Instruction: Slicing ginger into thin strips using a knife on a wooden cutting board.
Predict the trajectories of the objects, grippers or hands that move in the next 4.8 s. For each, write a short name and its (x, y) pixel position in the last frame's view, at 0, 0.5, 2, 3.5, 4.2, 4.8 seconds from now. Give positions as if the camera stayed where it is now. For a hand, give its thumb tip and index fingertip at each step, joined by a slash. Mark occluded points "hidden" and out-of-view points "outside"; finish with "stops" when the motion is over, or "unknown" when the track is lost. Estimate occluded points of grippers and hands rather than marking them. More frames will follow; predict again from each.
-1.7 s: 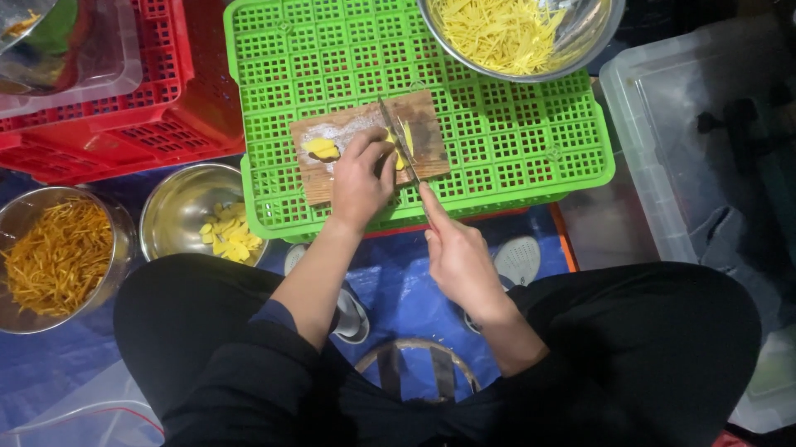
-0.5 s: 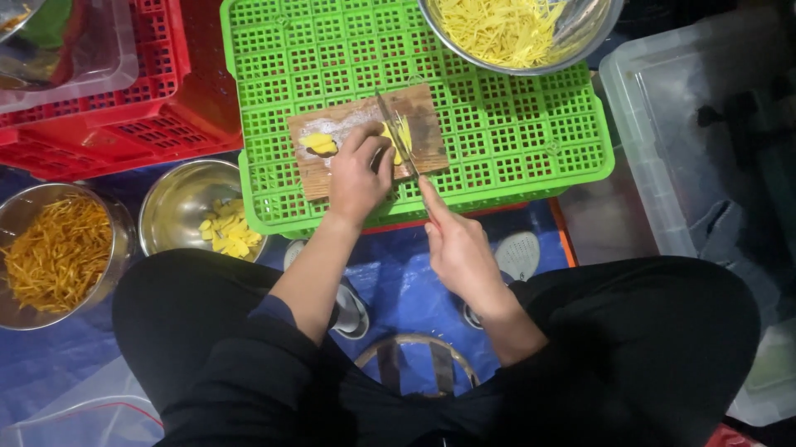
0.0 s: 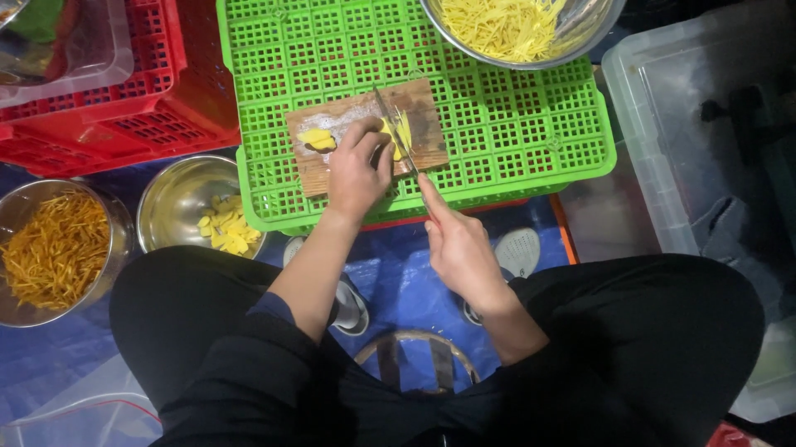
right hand: (433, 228)/(423, 176) (426, 218)/(412, 167) (427, 219)/(414, 164) (433, 224)/(422, 169) (426, 217)/(413, 163) (436, 226)/(425, 173)

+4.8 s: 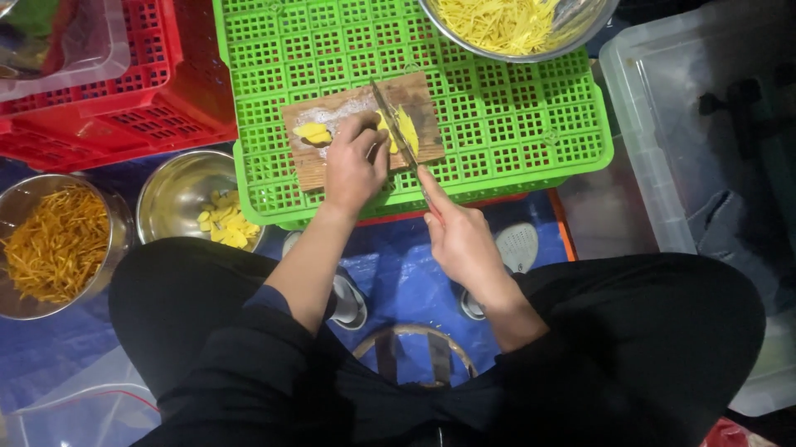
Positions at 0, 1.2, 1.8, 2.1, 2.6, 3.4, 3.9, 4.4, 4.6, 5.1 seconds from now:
right hand: (432, 220)/(421, 167) (431, 223)/(420, 169) (424, 213)/(412, 158) (425, 208)/(414, 154) (429, 220)/(420, 168) (422, 212)/(410, 158) (426, 208)/(417, 155) (429, 216)/(420, 162) (429, 217)/(419, 164) (419, 206)/(406, 154)

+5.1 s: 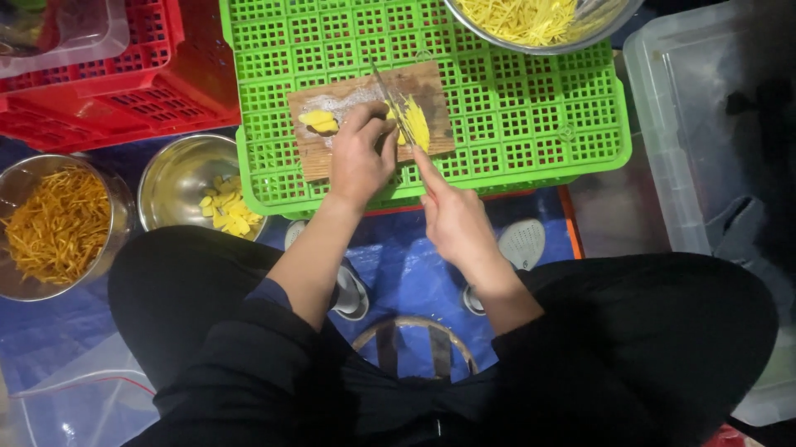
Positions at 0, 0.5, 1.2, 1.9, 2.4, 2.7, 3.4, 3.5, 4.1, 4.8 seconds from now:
red-handled kitchen knife: (404, 127) (412, 135) (413, 138) (407, 132) (411, 139) (412, 140) (409, 131) (410, 129) (414, 145) (411, 141)
right hand: (429, 202)/(417, 147) (440, 209)/(431, 154) (441, 217)/(431, 162) (433, 209)/(421, 152) (443, 218)/(434, 162) (442, 218)/(432, 165) (431, 203)/(421, 146) (432, 206)/(421, 148) (435, 224)/(427, 168) (437, 217)/(431, 165)

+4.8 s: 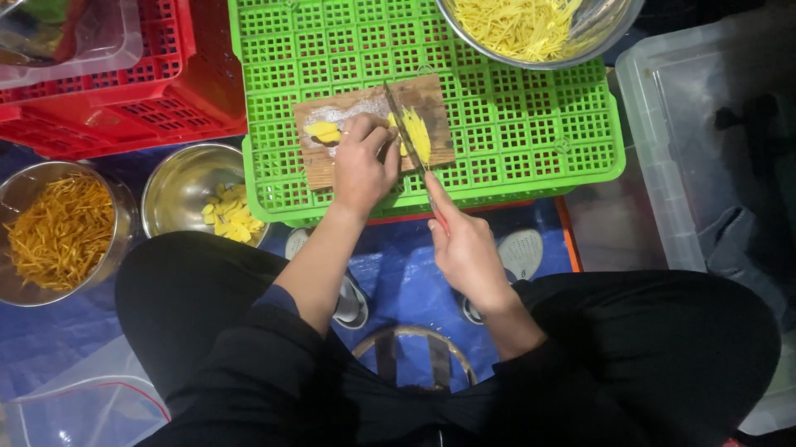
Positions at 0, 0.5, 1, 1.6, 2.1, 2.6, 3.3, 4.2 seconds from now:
red-handled kitchen knife: (413, 150) (413, 148) (410, 143) (412, 146) (409, 144) (418, 148) (423, 146) (430, 151)
left hand: (397, 136)/(395, 136) (398, 137)/(396, 136) (396, 136)/(395, 137) (397, 137)/(395, 135) (396, 138)/(395, 136) (391, 137)/(393, 133) (394, 134)/(399, 114) (394, 162)/(384, 151)

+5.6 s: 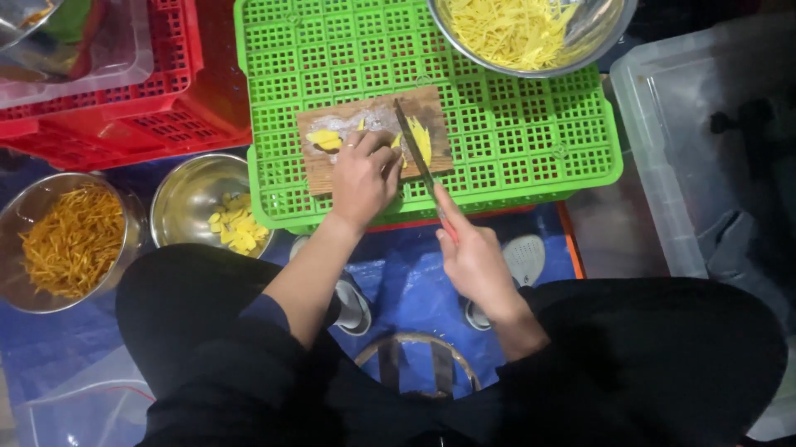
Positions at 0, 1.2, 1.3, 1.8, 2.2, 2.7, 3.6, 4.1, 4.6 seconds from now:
red-handled kitchen knife: (422, 165) (409, 155) (413, 158) (409, 164) (415, 159) (413, 170) (419, 166) (414, 164) (407, 160)
right hand: (442, 234)/(437, 182) (433, 228)/(424, 177) (435, 228)/(426, 177) (434, 235)/(422, 184) (440, 235)/(431, 185) (438, 244)/(430, 196) (438, 236)/(432, 184) (434, 239)/(428, 188) (427, 232)/(418, 180)

